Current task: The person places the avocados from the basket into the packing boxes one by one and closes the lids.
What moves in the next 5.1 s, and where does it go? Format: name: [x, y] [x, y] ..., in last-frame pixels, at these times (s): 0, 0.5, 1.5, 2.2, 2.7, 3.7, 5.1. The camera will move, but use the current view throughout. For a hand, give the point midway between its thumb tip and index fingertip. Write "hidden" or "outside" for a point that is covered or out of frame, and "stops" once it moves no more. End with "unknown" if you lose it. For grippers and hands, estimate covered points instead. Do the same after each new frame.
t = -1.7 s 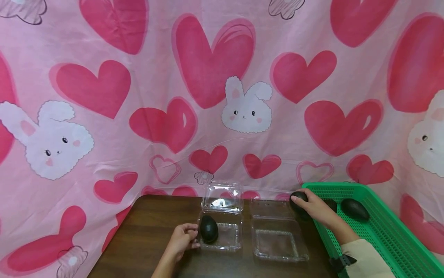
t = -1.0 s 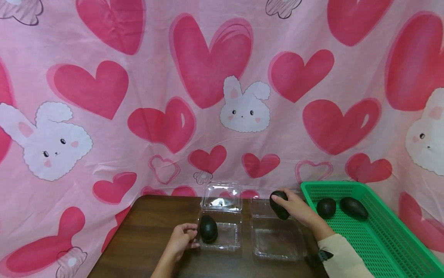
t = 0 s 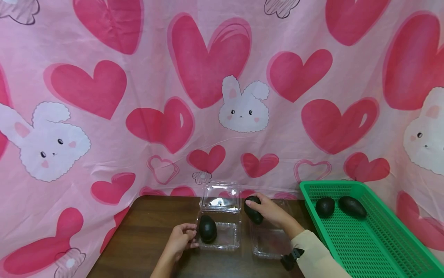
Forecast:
dark avocado: [253, 209] [242, 214] [229, 223] [225, 226] stops
right hand: [248, 203] [236, 208] [223, 219] [222, 221] [222, 219] [223, 220] [239, 196]

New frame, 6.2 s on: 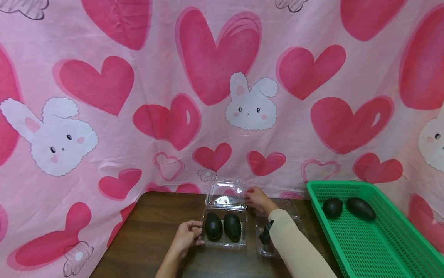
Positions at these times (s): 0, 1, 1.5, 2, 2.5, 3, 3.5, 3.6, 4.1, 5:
right hand: [244, 195] [243, 187] [243, 182] [243, 185] [242, 191] [242, 198] [241, 209] [241, 211] [240, 223] [240, 234]

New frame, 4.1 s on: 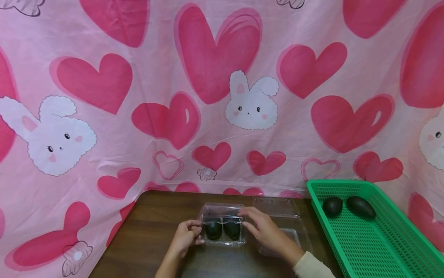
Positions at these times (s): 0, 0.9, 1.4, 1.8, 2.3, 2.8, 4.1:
right hand: [240, 222] [240, 233] [240, 237] [240, 236] [243, 230] stops

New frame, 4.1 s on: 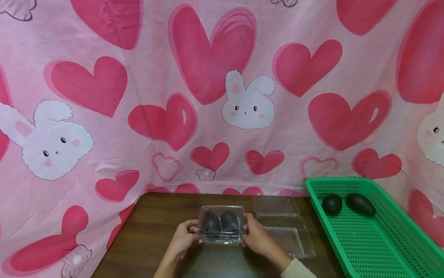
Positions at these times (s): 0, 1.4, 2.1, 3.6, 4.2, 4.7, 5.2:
dark avocado: [230, 224] [225, 217] stops
clear plastic clamshell box: [221, 225] [217, 218] stops
dark avocado: [212, 224] [207, 217] stops
left hand: [198, 233] [194, 225] [192, 222] [207, 208] [224, 215] [240, 221] [251, 228]
right hand: [243, 229] [238, 222] [236, 221] [278, 212] [309, 205] [329, 196] [343, 194]

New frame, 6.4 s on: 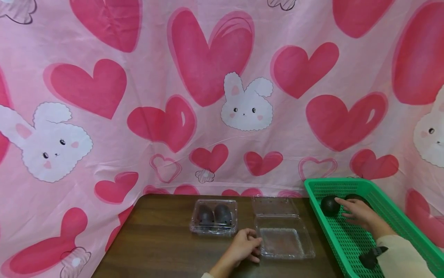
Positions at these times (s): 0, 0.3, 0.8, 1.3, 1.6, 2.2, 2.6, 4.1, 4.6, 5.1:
dark avocado: [330, 205] [330, 205] [330, 206] [330, 206] [329, 205] [329, 205] [330, 205] [328, 204] [330, 201] [334, 195]
right hand: [347, 201] [345, 202] [342, 202] [338, 201] [335, 201] [334, 201] [334, 201] [334, 199] [336, 195] [341, 189]

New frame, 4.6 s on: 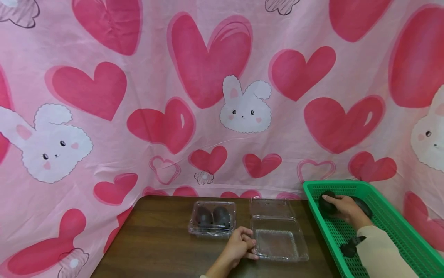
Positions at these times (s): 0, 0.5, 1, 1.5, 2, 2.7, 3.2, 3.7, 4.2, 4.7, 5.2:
dark avocado: [328, 203] [332, 197] [332, 192] [325, 193] [315, 197] [294, 209] [280, 220] [272, 228] [267, 235] stops
right hand: [334, 197] [339, 191] [339, 186] [332, 188] [317, 193] [295, 205] [278, 216] [270, 225] [267, 231] stops

